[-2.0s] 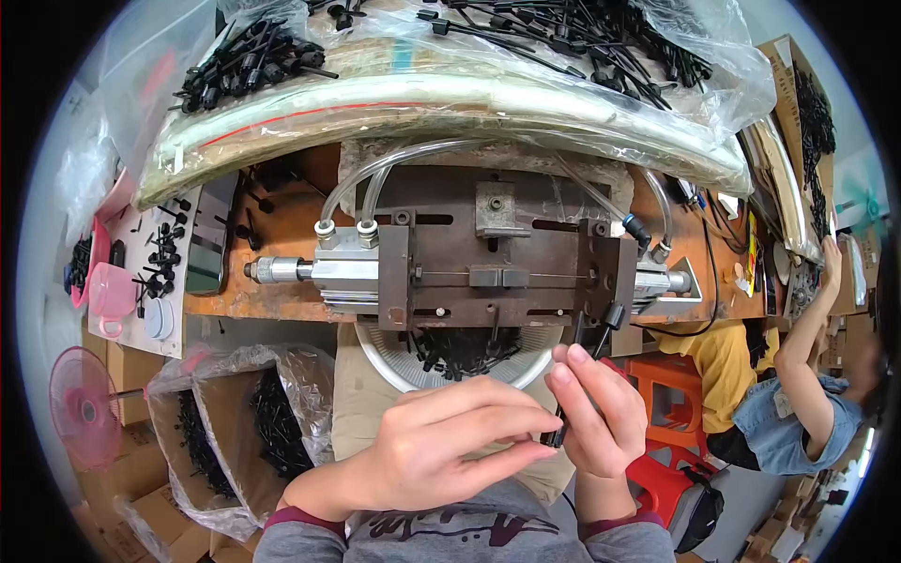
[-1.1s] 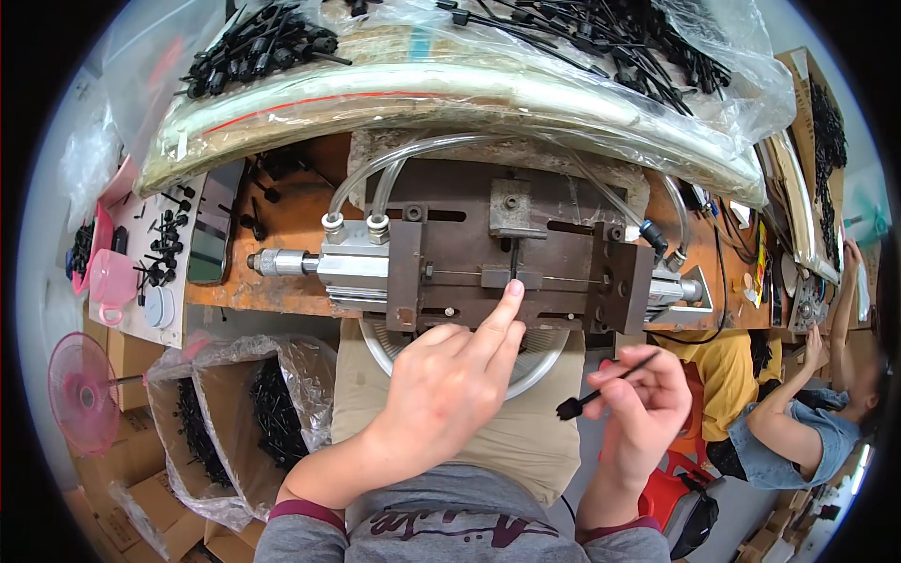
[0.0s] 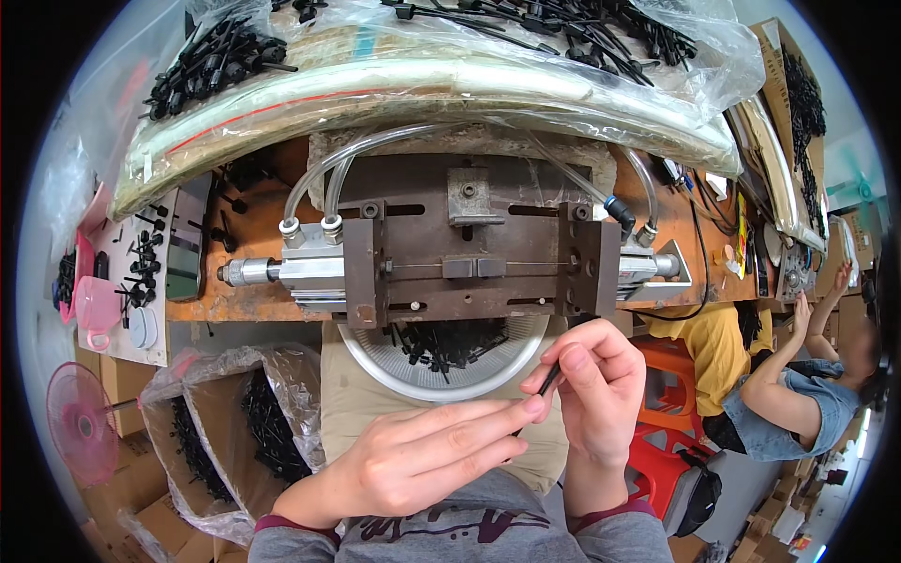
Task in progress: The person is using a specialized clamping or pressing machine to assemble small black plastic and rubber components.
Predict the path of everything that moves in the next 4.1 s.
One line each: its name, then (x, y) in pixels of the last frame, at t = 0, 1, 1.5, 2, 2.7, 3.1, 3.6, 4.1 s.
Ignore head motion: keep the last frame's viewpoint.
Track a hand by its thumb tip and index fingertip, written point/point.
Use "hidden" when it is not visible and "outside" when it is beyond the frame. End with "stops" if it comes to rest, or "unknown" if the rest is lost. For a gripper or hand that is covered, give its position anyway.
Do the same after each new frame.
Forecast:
white plastic basket: (445, 352) (445, 352) (445, 352) (450, 339) (443, 336) (439, 331) (445, 336) (442, 352)
black plastic wand with cap: (549, 381) (474, 255) (468, 247) hidden hidden hidden hidden hidden
left hand: (499, 458)/(520, 438) (466, 347)/(473, 320) (462, 339)/(469, 314) (454, 399)/(453, 372) (436, 401)/(438, 383) (428, 405)/(424, 387) (436, 405)/(431, 389) (444, 429)/(452, 408)
right hand: (569, 350)/(549, 352) (551, 373)/(540, 354) (484, 406)/(475, 397) (473, 405)/(474, 393) (457, 398)/(454, 389) (446, 407)/(445, 397) (607, 263)/(621, 249) (477, 37)/outside

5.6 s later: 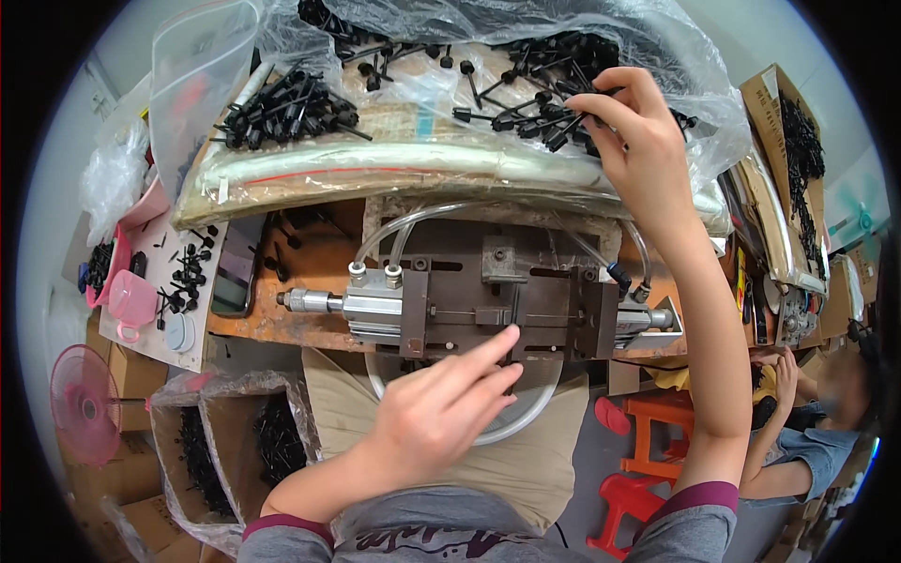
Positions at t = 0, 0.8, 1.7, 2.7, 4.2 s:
small bunch of black wands: (588, 121) (663, 226) (616, 314) (566, 359) hidden
left hand: (502, 402)/(508, 373) (496, 380)/(499, 361) (486, 385)/(496, 365) (520, 432)/(539, 410) (517, 138)/(522, 113)
right hand: (594, 119)/(582, 105) (638, 210)/(654, 193) (603, 326)/(619, 313) (546, 369)/(562, 320) (497, 379)/(502, 362)

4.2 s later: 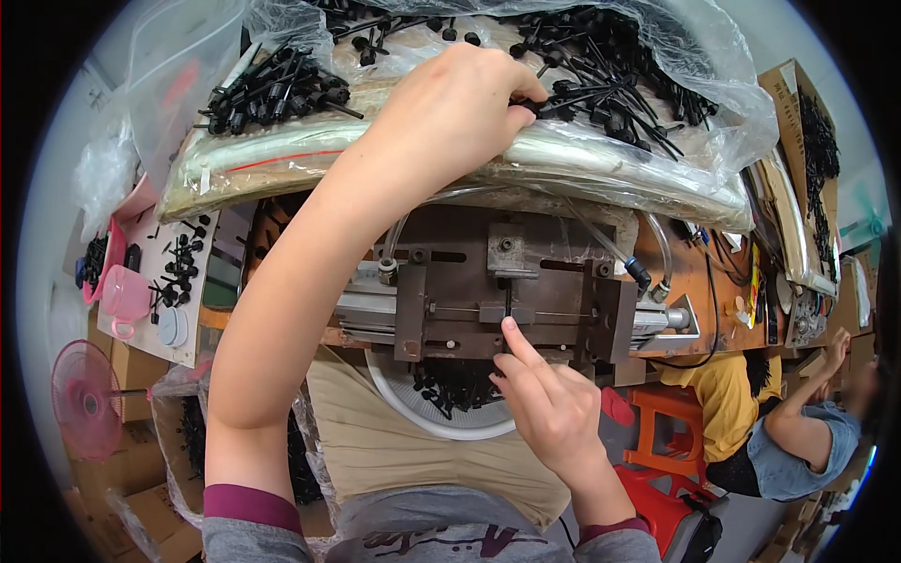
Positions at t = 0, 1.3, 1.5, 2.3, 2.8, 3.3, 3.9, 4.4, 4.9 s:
bunch of black wands: hidden (548, 99) (569, 72) (686, 48) (581, 68) (626, 83) (659, 107) (685, 127) (677, 131)
left hand: (528, 115)/(533, 89) (497, 384)/(502, 367) (500, 379)/(504, 362) (510, 451)/(512, 413) unknown
right hand: (501, 380)/(508, 362) (574, 103)/(556, 86) (575, 87)/(568, 63) (650, 48)/(648, 38) (587, 95)/(577, 86) (629, 90)/(622, 63) (645, 104)/(650, 82) (659, 113)/(669, 94) (648, 117)/(654, 99)

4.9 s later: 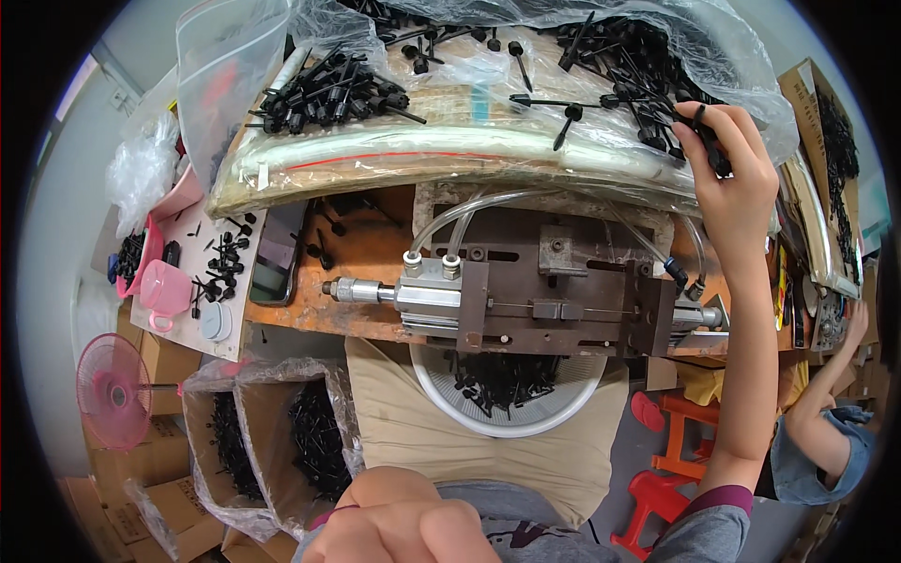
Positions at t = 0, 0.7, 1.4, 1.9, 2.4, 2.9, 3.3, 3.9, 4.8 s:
bunch of black wands: (707, 138) (739, 151) (744, 196) (737, 218) (730, 238) (720, 249) (702, 305) (606, 392) (652, 387)
black plastic wand with cap: hidden hidden hidden hidden hidden hidden hidden (560, 334) (558, 298)
left hand: outside outside outside outside outside outside (550, 531)/(495, 528) (578, 402)/(578, 359) (547, 381)/(550, 355)
right hand: (680, 125)/(686, 108) (714, 135)/(723, 119) (721, 179)/(734, 158) (716, 206)/(732, 184) (708, 227)/(725, 206) (698, 241)/(720, 219) (674, 300)/(703, 288) (572, 397)/(585, 382) (632, 393)/(648, 372)

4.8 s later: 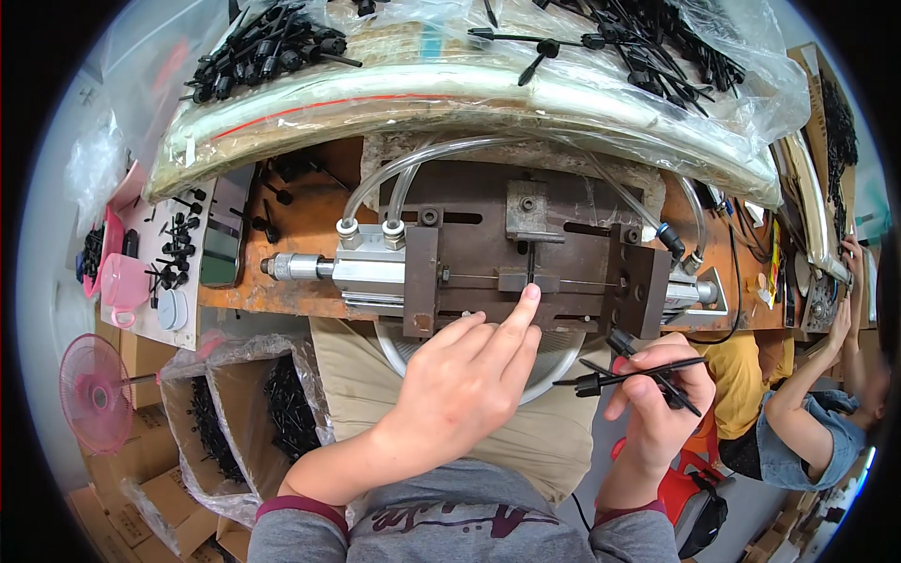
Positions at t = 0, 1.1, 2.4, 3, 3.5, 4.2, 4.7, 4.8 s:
bunch of black wands: (641, 374) (622, 381) (627, 388) (629, 398) (651, 372) (625, 359) hidden hidden
black plastic wand with cap: (531, 267) (528, 286) hidden hidden hidden hidden hidden hidden
black plastic wand with cap: hidden hidden (529, 268) (527, 300) hidden hidden hidden hidden
black plastic wand with cap: hidden hidden hidden (570, 434) (530, 276) (527, 288) hidden hidden
black plastic wand with cap: hidden hidden hidden hidden hidden hidden (526, 389) (501, 385)
left hand: (519, 362)/(523, 332) (521, 376)/(529, 350) (514, 359)/(521, 335) (538, 424)/(571, 394) (509, 364)/(520, 338) (550, 402)/(555, 342) (513, 366)/(545, 377) (492, 364)/(521, 382)
right hand: (617, 380)/(636, 357) (591, 379)/(601, 368) (619, 378)/(631, 366) (595, 409)/(607, 390) (651, 377)/(664, 361) (605, 388)/(627, 385) (564, 402)/(581, 353) (546, 395)/(580, 357)

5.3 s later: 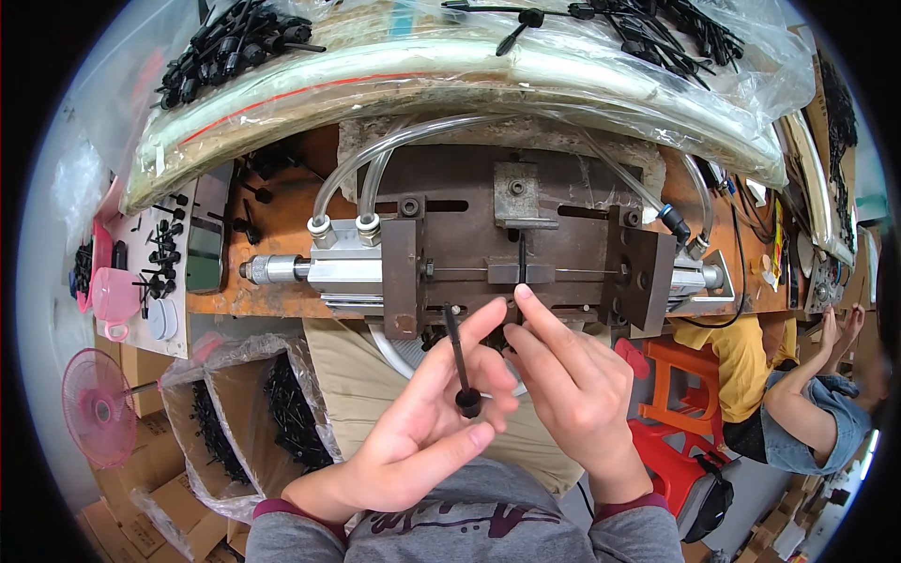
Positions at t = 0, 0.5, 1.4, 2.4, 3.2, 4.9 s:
black plastic wand with cap: (459, 363) (485, 353) (524, 257) (523, 255) hidden hidden
left hand: (489, 424)/(487, 304) (471, 425)/(470, 373) (507, 354)/(518, 326) (508, 353)/(517, 326) (506, 432)/(518, 392) (515, 436)/(535, 396)
right hand: (529, 365)/(524, 331) (534, 360)/(527, 325) (499, 436)/(505, 420) (519, 408)/(528, 390) (666, 60)/(635, 7) (659, 43)/(646, 21)

